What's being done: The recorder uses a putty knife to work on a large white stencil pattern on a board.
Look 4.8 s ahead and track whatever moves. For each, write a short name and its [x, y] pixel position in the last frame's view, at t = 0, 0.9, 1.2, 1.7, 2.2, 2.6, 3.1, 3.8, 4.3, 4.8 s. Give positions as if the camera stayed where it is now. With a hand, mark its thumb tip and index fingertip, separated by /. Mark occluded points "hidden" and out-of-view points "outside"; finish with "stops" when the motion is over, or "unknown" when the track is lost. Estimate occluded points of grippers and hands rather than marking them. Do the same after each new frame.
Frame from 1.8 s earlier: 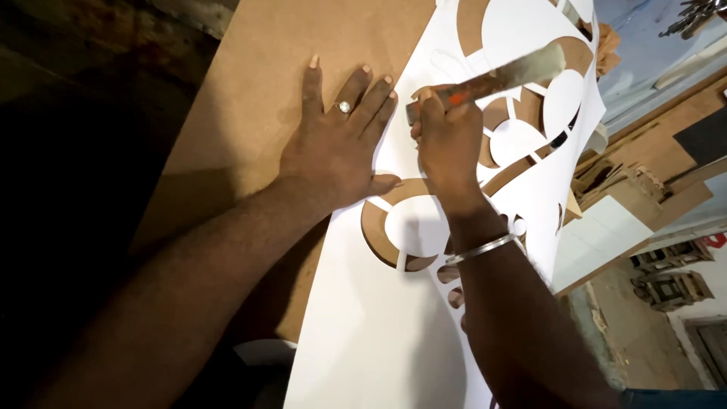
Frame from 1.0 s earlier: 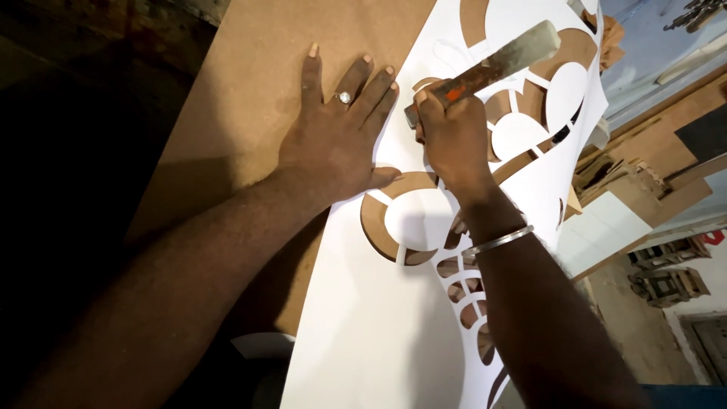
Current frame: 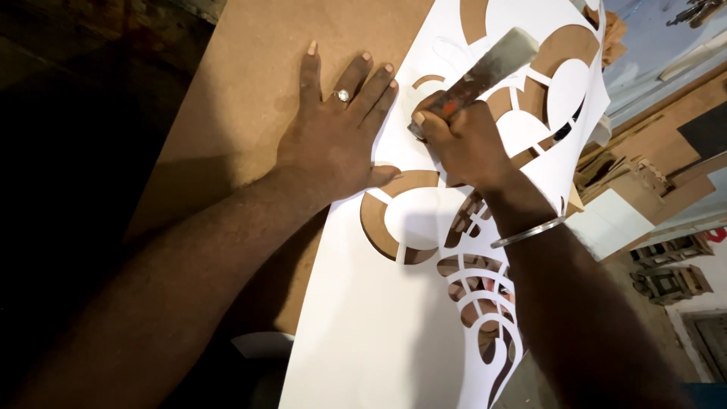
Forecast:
long metal putty knife with red marks: [475, 82] [487, 93] [491, 92] [498, 99] [439, 168] [544, 169] [524, 113] [523, 73] [514, 68] [509, 53]
left hand: [394, 173]/[388, 85] [394, 173]/[392, 84] [394, 173]/[394, 86] [393, 173]/[398, 91] [397, 171]/[401, 88] [396, 173]/[398, 88] [404, 157]/[395, 111] [411, 160]/[415, 94] [409, 178]/[416, 93] [409, 174]/[414, 91]
right hand: [420, 115]/[428, 132] [430, 111]/[424, 119] [432, 110]/[423, 125] [439, 97]/[431, 96] [446, 133]/[439, 98] [520, 132]/[508, 107] [472, 109]/[463, 98] [461, 82]/[459, 86] [457, 82]/[457, 86] [453, 79]/[463, 100]

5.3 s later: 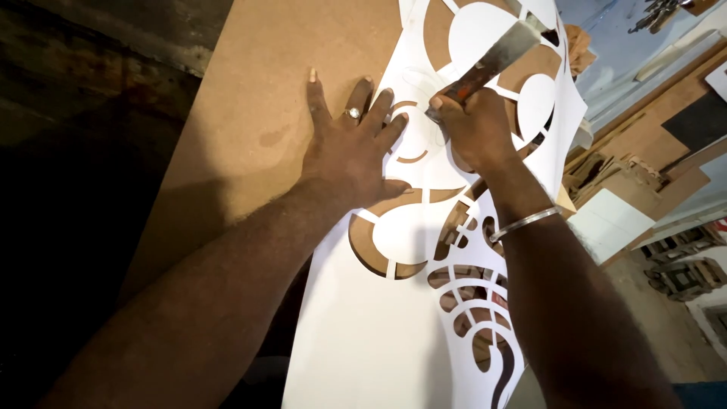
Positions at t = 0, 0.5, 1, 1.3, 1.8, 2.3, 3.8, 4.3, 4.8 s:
long metal putty knife with red marks: [485, 69] [491, 71] [492, 80] [494, 84] [494, 93] [494, 98] [491, 77] [482, 67] [487, 70]
right hand: [434, 101]/[443, 115] [438, 104]/[449, 123] [442, 107]/[450, 133] [442, 110]/[445, 132] [444, 117]/[444, 131] [446, 122]/[446, 140] [437, 100]/[440, 107] [434, 100]/[446, 115] [437, 105]/[446, 120]

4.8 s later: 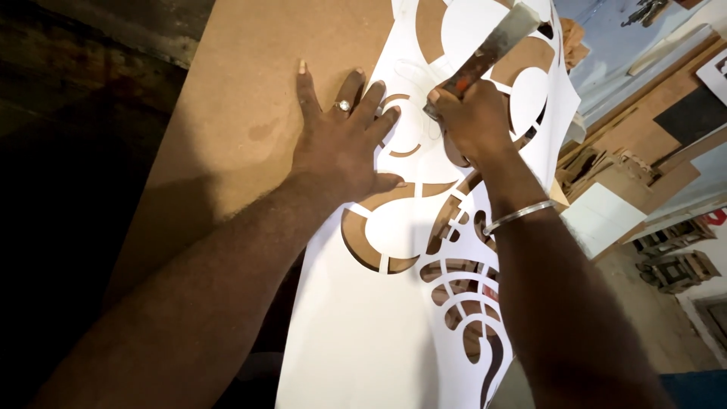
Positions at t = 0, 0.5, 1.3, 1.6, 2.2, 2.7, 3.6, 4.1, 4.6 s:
long metal putty knife with red marks: [482, 61] [483, 65] [485, 80] [486, 87] [486, 97] [501, 107] [496, 112] [504, 80] [499, 87]
right hand: [431, 96]/[439, 111] [433, 99]/[448, 121] [436, 105]/[440, 127] [438, 112]/[440, 129] [440, 121]/[439, 140] [448, 113]/[452, 113] [444, 105]/[433, 109] [480, 66]/[445, 66] [490, 73]/[451, 71]

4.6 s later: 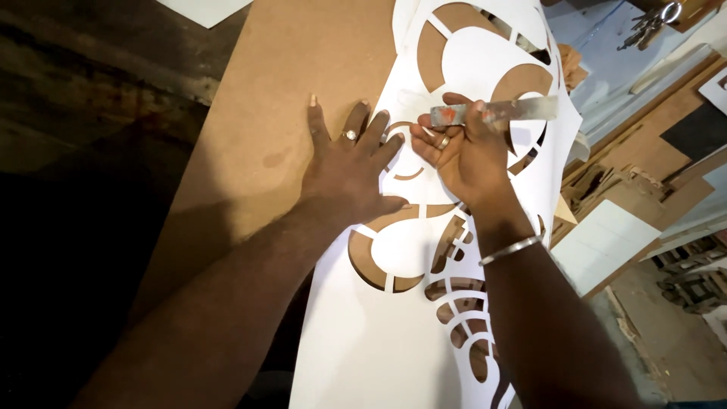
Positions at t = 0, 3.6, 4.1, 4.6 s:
large white paper stencil: [463, 210] [502, 98] [517, 82] [488, 80]
left hand: [400, 207]/[395, 136] [383, 193]/[377, 149] [400, 147]/[404, 85] [394, 151]/[408, 108]

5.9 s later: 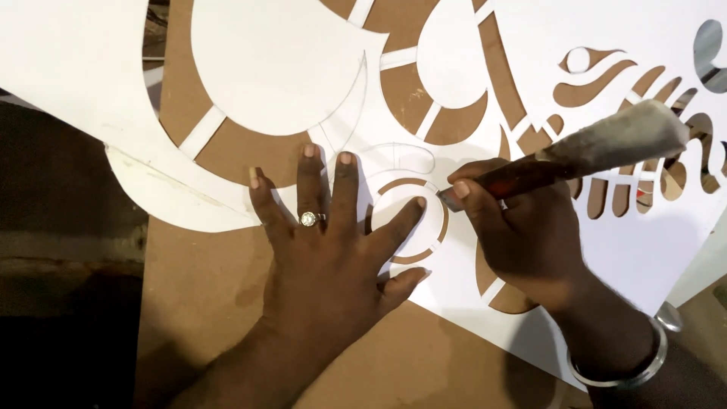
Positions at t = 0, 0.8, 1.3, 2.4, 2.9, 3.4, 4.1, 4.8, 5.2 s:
long metal putty knife with red marks: [562, 161] [569, 156] [554, 150] [554, 147] [556, 152] [552, 157] [555, 161] [555, 168] [553, 175]
right hand: [460, 183]/[457, 184] [461, 186]/[458, 186] [450, 186]/[454, 188] [449, 186]/[453, 189] [446, 188]/[452, 187] [443, 192]/[449, 194] [449, 193]/[451, 190] [447, 194]/[451, 196] [452, 196]/[452, 199]

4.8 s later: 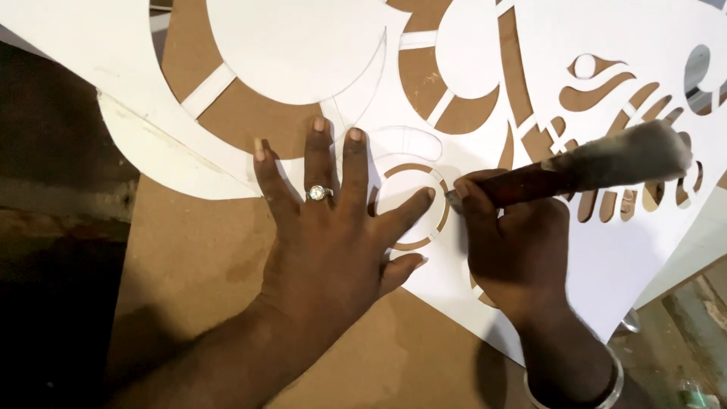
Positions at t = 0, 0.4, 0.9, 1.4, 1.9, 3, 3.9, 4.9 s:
long metal putty knife with red marks: [568, 174] [566, 181] [559, 186] [584, 213] [555, 218] [559, 199] [605, 275] hidden
large white paper stencil: [523, 75] [523, 75] [523, 75] [523, 75] [523, 75] [523, 75] [523, 75] [686, 38]
left hand: [417, 263]/[426, 190] [417, 262]/[425, 190] [415, 264]/[426, 187] [416, 259]/[425, 186] [416, 256]/[425, 191] [414, 252]/[423, 190] [418, 259]/[427, 187] [421, 304]/[430, 210]
right hand: [461, 187]/[462, 190] [465, 190]/[462, 193] [465, 191]/[459, 197] [479, 198]/[467, 207] [469, 195]/[471, 189] [465, 182]/[460, 186] [542, 243]/[527, 233] unknown

